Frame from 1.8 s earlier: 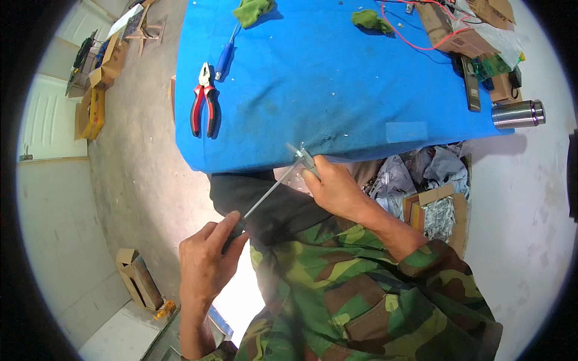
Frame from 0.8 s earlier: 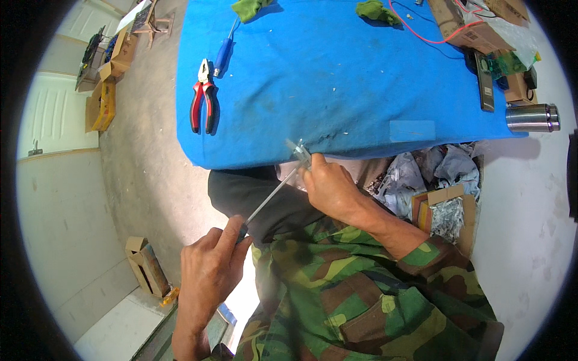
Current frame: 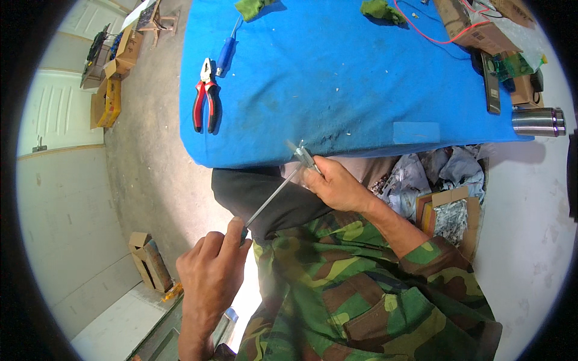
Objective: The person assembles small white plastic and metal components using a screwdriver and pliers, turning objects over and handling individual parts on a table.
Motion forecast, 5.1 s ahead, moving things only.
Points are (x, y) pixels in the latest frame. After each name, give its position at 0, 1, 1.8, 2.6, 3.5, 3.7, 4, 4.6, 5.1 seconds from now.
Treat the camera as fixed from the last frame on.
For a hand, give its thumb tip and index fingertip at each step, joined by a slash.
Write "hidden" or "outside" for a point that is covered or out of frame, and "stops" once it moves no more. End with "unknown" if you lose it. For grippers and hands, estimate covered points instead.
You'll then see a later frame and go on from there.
left hand: (244, 246)/(238, 225) (240, 246)/(235, 224) (250, 239)/(242, 221) (255, 241)/(248, 226) (248, 244)/(239, 225) (250, 242)/(242, 226) (254, 239)/(247, 228) (260, 236)/(251, 224) (253, 232)/(246, 214)
right hand: (303, 173)/(309, 181) (302, 174)/(310, 174) (303, 168)/(312, 169) (300, 169)/(312, 171) (300, 170)/(310, 174) stops

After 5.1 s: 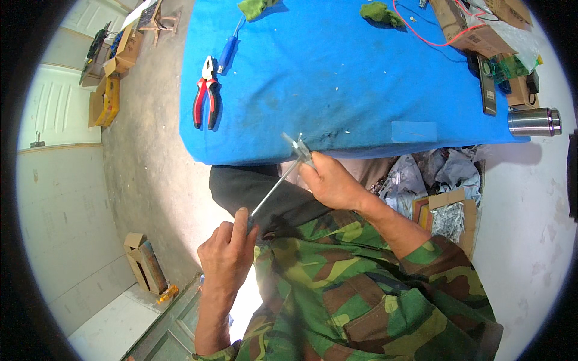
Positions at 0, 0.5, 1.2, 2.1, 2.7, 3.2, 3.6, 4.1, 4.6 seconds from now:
teal-handled flathead screwdriver: (256, 209) (264, 199) (267, 214) (289, 229) (287, 223) (289, 224) (297, 227) (298, 230) (289, 224)
white plastic and metal component: (303, 153) (306, 151) (314, 168) (351, 148) (346, 154) (346, 155) (346, 162) (345, 164) (345, 159)
left hand: (251, 230)/(245, 211) (262, 213)/(255, 199) (264, 227)/(256, 217) (288, 245)/(278, 233) (287, 240)/(277, 227) (289, 240)/(280, 226) (301, 245)/(290, 230) (302, 247)/(293, 233) (290, 236)/(278, 223)
right hand: (300, 165)/(304, 171) (297, 165)/(312, 183) (321, 158)/(302, 175) (353, 151)/(354, 138) (349, 156)/(350, 145) (347, 158)/(350, 146) (345, 166)/(350, 155) (345, 168)/(350, 158) (346, 160)/(351, 156)

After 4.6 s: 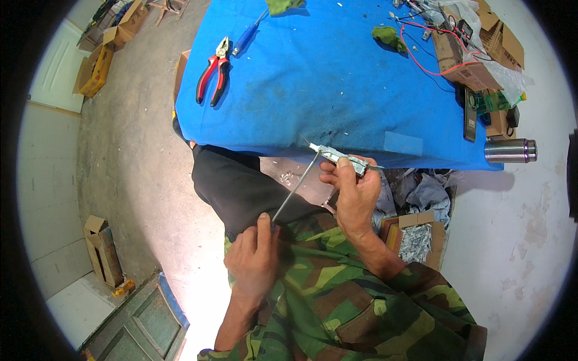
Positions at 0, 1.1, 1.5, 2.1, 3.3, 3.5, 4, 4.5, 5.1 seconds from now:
white plastic and metal component: (340, 159) (333, 157) (331, 157) (316, 155) (328, 157) (327, 156) (319, 157) (312, 158) (309, 154)
left hand: (273, 231)/(265, 214) (285, 237)/(274, 220) (284, 247)/(272, 220) (281, 251)/(271, 223) (283, 250)/(270, 228) (282, 249)/(267, 232) (275, 242)/(262, 224) (270, 239)/(258, 219) (271, 237)/(264, 223)
right hand: (342, 159)/(346, 157) (330, 160)/(327, 150) (323, 158)/(325, 147) (307, 155)/(309, 146) (318, 158)/(324, 150) (319, 158)/(325, 149) (334, 161)/(321, 152) (317, 167)/(309, 169) (308, 163)/(305, 174)

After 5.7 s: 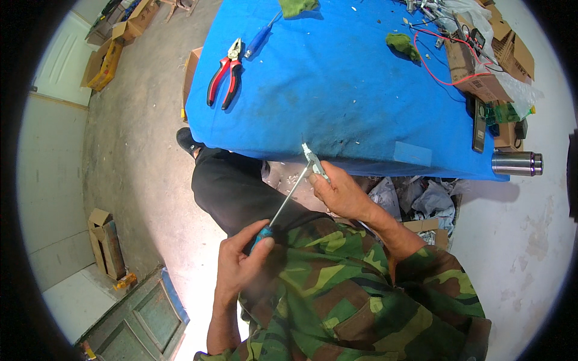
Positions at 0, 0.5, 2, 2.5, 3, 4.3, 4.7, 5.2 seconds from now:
teal-handled flathead screwdriver: (273, 221) (274, 228) (273, 221) (273, 224) (272, 227) (265, 230) (271, 240) (275, 221)
white plastic and metal component: (317, 165) (317, 164) (316, 168) (318, 168) (317, 165) (329, 185) (316, 181) (317, 185)
left hand: (269, 241)/(267, 224) (271, 247)/(264, 229) (269, 239)/(266, 224) (269, 245)/(262, 225) (271, 249)/(266, 227) (260, 253)/(252, 233) (265, 265)/(252, 240) (266, 248)/(262, 224)
right hand: (312, 177)/(316, 183) (316, 177)/(324, 171) (312, 174)/(312, 186) (312, 177)/(319, 181) (312, 174)/(320, 179) (334, 176)/(320, 203) (311, 189)/(309, 194) (313, 198)/(310, 187)

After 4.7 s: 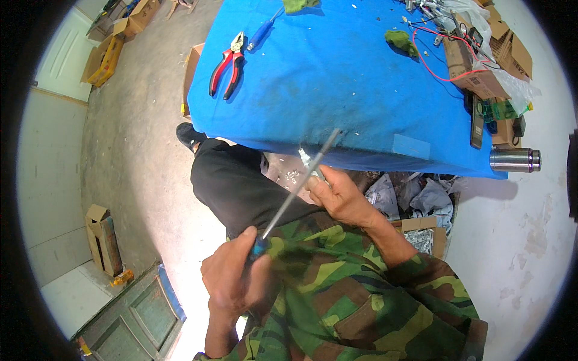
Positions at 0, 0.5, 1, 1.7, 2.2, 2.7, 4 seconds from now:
teal-handled flathead screwdriver: (269, 228) (274, 210) (274, 208) (273, 211) (265, 223) (271, 233) (292, 78)
white plastic and metal component: (315, 171) (316, 176) (320, 171) (317, 174) (320, 170) (317, 168) (344, 158)
left hand: (263, 255)/(250, 228) (264, 237)/(261, 213) (267, 232)/(260, 206) (269, 231)/(261, 206) (259, 245)/(251, 224) (265, 252)/(259, 234) (281, 101)/(276, 82)
right hand: (309, 180)/(308, 185) (312, 189)/(309, 178) (317, 184)/(316, 180) (314, 184)/(315, 181) (318, 179)/(316, 179) (315, 184)/(309, 177) (341, 173)/(343, 156)

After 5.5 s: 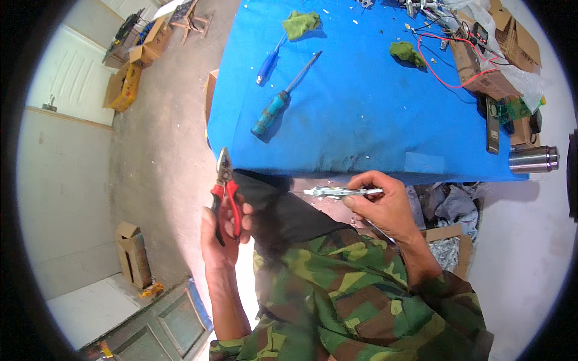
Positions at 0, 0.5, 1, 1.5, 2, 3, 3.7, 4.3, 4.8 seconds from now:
red and black pliers: (225, 192) (274, 236) (293, 246) (295, 248) (296, 244) (296, 239) (296, 235) stops
white plastic and metal component: (340, 192) (325, 215) (330, 215) (327, 216) (330, 217) (325, 213) (319, 205) (324, 208) (329, 208)
left hand: (200, 207)/(236, 194) (275, 252)/(273, 230) (294, 265)/(289, 240) (289, 267)/(290, 240) (287, 265)/(286, 235) (289, 258)/(284, 237) (287, 257)/(281, 229) (283, 251)/(282, 229) (283, 251)/(282, 230)
right hand: (347, 200)/(349, 189) (332, 216)/(335, 197) (322, 202)/(327, 196) (314, 203)/(321, 198) (312, 208)/(324, 200) (307, 210)/(318, 188) (315, 216)/(322, 203) (326, 209)/(324, 197) (339, 200)/(326, 197)

